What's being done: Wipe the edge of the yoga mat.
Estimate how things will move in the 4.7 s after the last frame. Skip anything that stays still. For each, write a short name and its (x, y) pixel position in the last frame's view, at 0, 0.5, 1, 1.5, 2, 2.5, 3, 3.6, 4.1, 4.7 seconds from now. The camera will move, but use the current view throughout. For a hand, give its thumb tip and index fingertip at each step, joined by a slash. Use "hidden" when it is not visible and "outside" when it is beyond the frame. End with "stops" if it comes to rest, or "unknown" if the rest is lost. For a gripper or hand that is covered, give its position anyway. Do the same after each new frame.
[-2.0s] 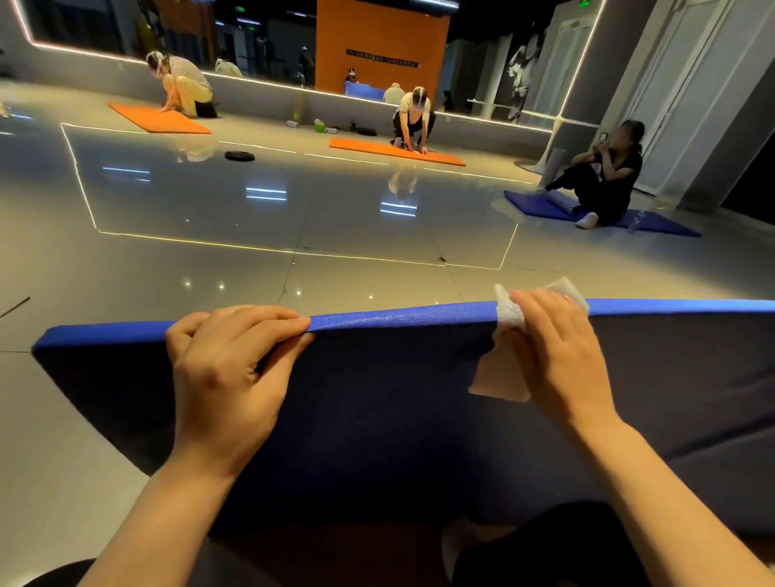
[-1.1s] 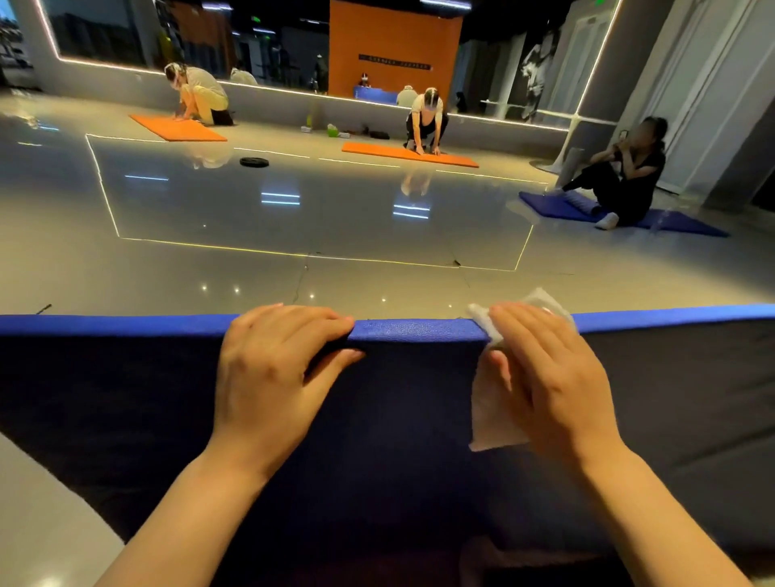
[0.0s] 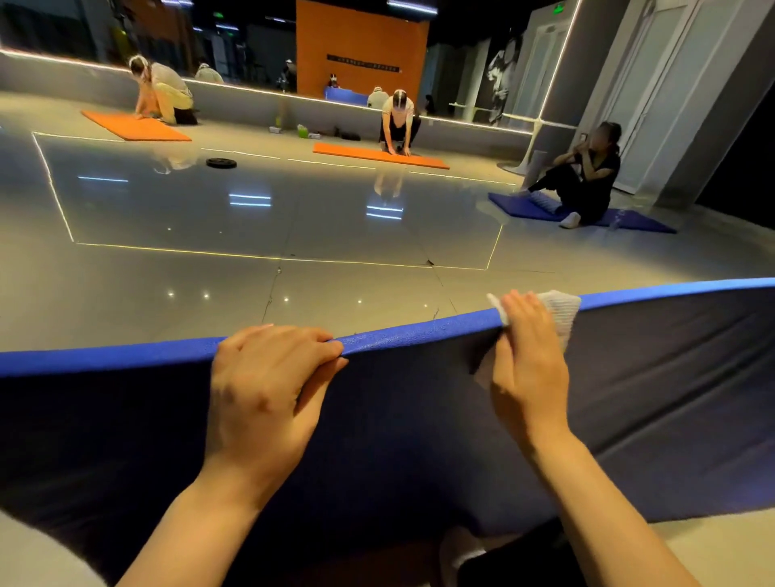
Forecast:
blue yoga mat with dark underside: (406, 436) (415, 444) (417, 440) (415, 431) (320, 446) (335, 449) (339, 466) (328, 471) (342, 462) (273, 453)
white wet wipe: (533, 329) (521, 349) (424, 340) (525, 341) (364, 341) (482, 337) (376, 342) (370, 345) (512, 340) (340, 338)
left hand: (335, 354)/(331, 352) (326, 363)/(326, 362) (319, 342)/(319, 344) (305, 330)/(307, 336) (241, 340)/(252, 307) (271, 354)/(270, 340) (269, 359)/(272, 348) (262, 346)/(269, 338) (264, 346)/(268, 340) (151, 322)/(152, 303)
right hand: (509, 333)/(504, 298) (516, 342)/(510, 301) (385, 361)/(376, 318) (522, 307)/(512, 294) (351, 315)/(344, 301) (484, 338)/(478, 300) (360, 374)/(341, 333) (321, 360)/(314, 323) (516, 338)/(505, 304) (321, 323)/(317, 305)

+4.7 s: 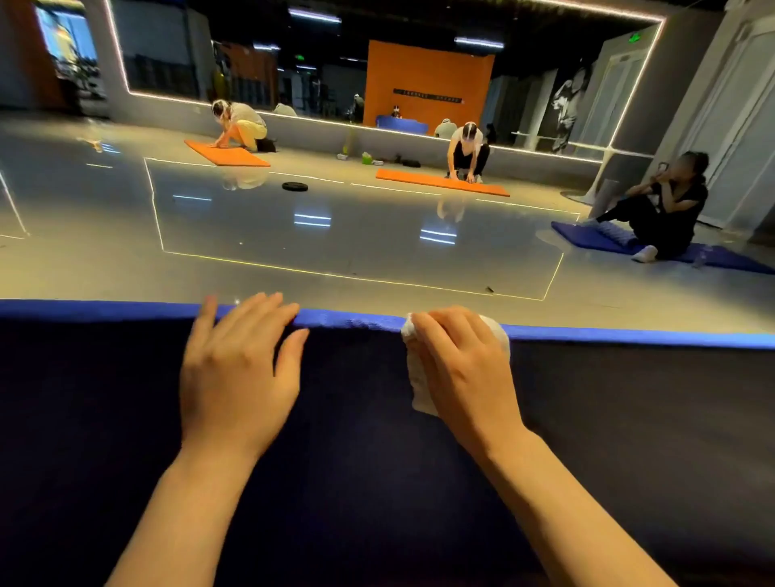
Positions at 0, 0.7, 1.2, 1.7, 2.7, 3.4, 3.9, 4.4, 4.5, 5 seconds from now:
blue yoga mat with dark underside: (381, 454) (407, 460) (425, 455) (427, 456) (434, 450) (420, 446) (366, 453) (350, 446) (353, 448) (378, 453)
white wet wipe: (442, 355) (552, 352) (554, 374) (439, 356) (500, 343) (541, 369) (417, 368) (430, 358) (418, 359) (523, 346)
left hand: (293, 325)/(289, 309) (346, 356)/(343, 341) (344, 361)/(339, 343) (336, 350)/(332, 336) (340, 350)/(336, 339) (251, 318)/(262, 305) (317, 341)/(316, 325) (327, 361)/(328, 347) stops
right hand: (425, 340)/(422, 323) (515, 370)/(513, 333) (563, 362)/(547, 330) (376, 354)/(369, 325) (491, 354)/(476, 327) (530, 340)/(522, 325) (418, 367)/(414, 325) (374, 362)/(365, 334) (362, 365)/(345, 333) (494, 353)/(482, 325)

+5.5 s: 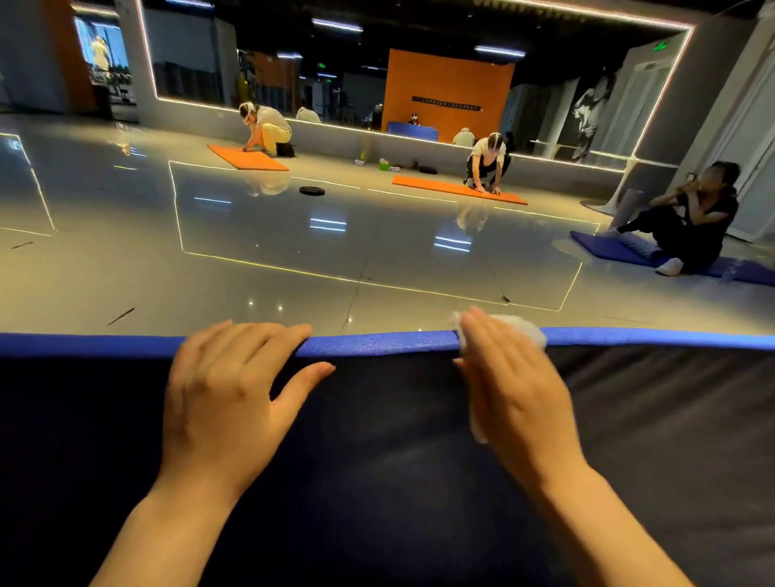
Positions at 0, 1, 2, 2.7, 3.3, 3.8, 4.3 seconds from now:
blue yoga mat with dark underside: (381, 460) (388, 470) (377, 454) (393, 464) (407, 471) (402, 477) (432, 477)
white wet wipe: (499, 349) (533, 357) (518, 360) (561, 385) (543, 387) (455, 368) (627, 366)
left hand: (320, 355)/(299, 328) (313, 359)/(311, 339) (233, 318)/(235, 318) (321, 348)/(315, 330) (319, 361)/(315, 344) (315, 367)/(309, 349) (342, 367)/(315, 348)
right hand: (475, 352)/(472, 314) (513, 353)/(503, 321) (497, 335)/(489, 333) (550, 360)/(541, 327) (551, 370)/(532, 331) (415, 383)/(401, 337) (592, 377)/(577, 343)

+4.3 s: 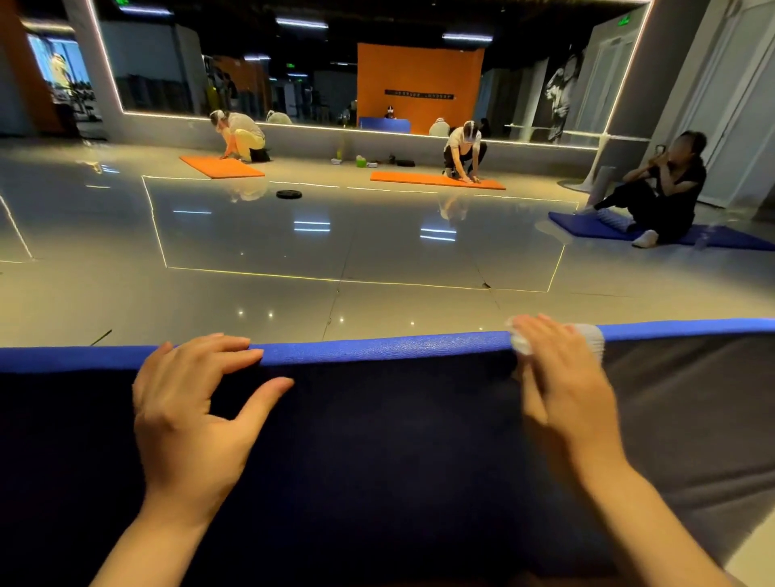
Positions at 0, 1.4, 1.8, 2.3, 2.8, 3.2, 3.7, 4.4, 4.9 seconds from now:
blue yoga mat with dark underside: (375, 466) (524, 478) (488, 480) (513, 493) (491, 482) (509, 452) (514, 447) (499, 451) (490, 452)
white wet wipe: (559, 343) (667, 335) (522, 357) (648, 355) (506, 377) (663, 336) (625, 346) (589, 331) (661, 335)
left hand: (280, 371)/(256, 355) (454, 374)/(436, 374) (446, 365)/(434, 366) (441, 371)/(436, 364) (438, 361)/(428, 363) (434, 344)/(424, 348) (435, 343)/(424, 344) (436, 356)/(435, 348) (523, 398)/(535, 324)
right hand: (527, 356)/(517, 325) (665, 354)/(634, 311) (485, 377)/(460, 344) (663, 349)/(640, 312) (499, 376)/(478, 336) (656, 334)/(637, 302) (637, 346)/(611, 306) (574, 335)/(554, 311) (618, 339)/(601, 317)

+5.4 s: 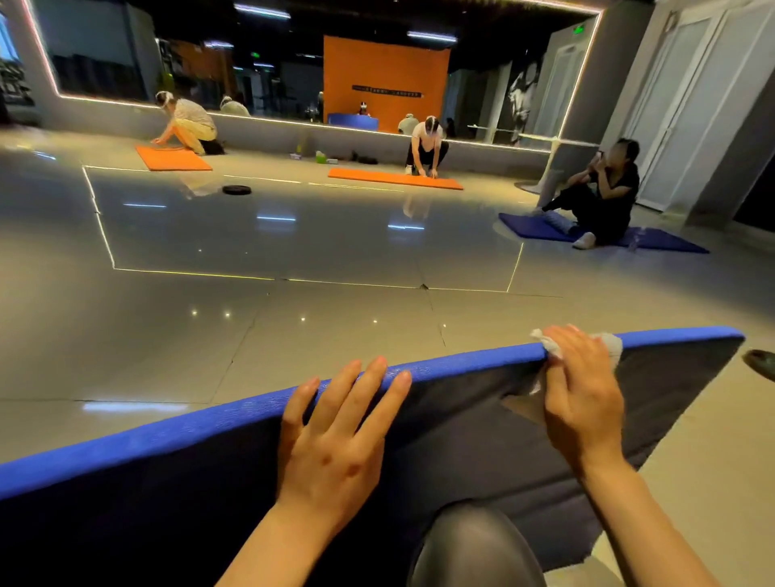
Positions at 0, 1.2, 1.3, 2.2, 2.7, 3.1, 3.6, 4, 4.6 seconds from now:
blue yoga mat with dark underside: (363, 472) (419, 453) (418, 453) (421, 448) (452, 450) (478, 469) (504, 475) (524, 479) (538, 494)
white wet wipe: (563, 367) (589, 347) (640, 344) (654, 347) (635, 383) (695, 376) (756, 396) (686, 385) (770, 403)
left hand: (362, 410)/(395, 368) (428, 394)/(443, 372) (429, 397)/(442, 371) (423, 379)/(426, 357) (472, 410)/(514, 375) (475, 412)/(521, 385) unknown
right hand: (559, 354)/(544, 333) (587, 363)/(565, 329) (630, 357)/(606, 326) (637, 348)/(615, 340) (640, 367)/(618, 337) (684, 387)/(657, 363) outside/(769, 353) (686, 390)/(663, 360) outside/(768, 374)

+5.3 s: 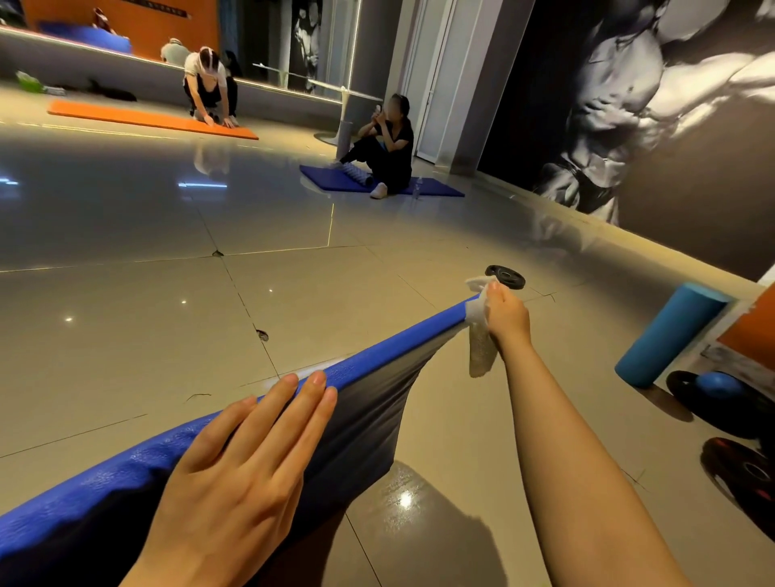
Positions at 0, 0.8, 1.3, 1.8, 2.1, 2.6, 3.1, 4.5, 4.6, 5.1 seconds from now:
blue yoga mat with dark underside: (266, 478) (269, 468) (263, 457) (246, 484) (250, 481) (254, 493) (248, 496) outside outside hidden
white wet wipe: (482, 318) (475, 300) (401, 323) (471, 306) (408, 318) (475, 307) (402, 344) outside outside hidden
left hand: (282, 447)/(316, 384) (272, 431)/(308, 371) (273, 408)/(301, 357) (284, 433)/(314, 378) (298, 427)/(316, 374) (296, 442)/(321, 392) (291, 444)/(318, 390) outside outside unknown
right hand: (495, 283)/(476, 291) (482, 283)/(463, 273) (404, 321)/(389, 296) (487, 280)/(469, 285) (410, 320)/(399, 294) (494, 284)/(477, 284) (389, 358)/(373, 331) outside outside unknown

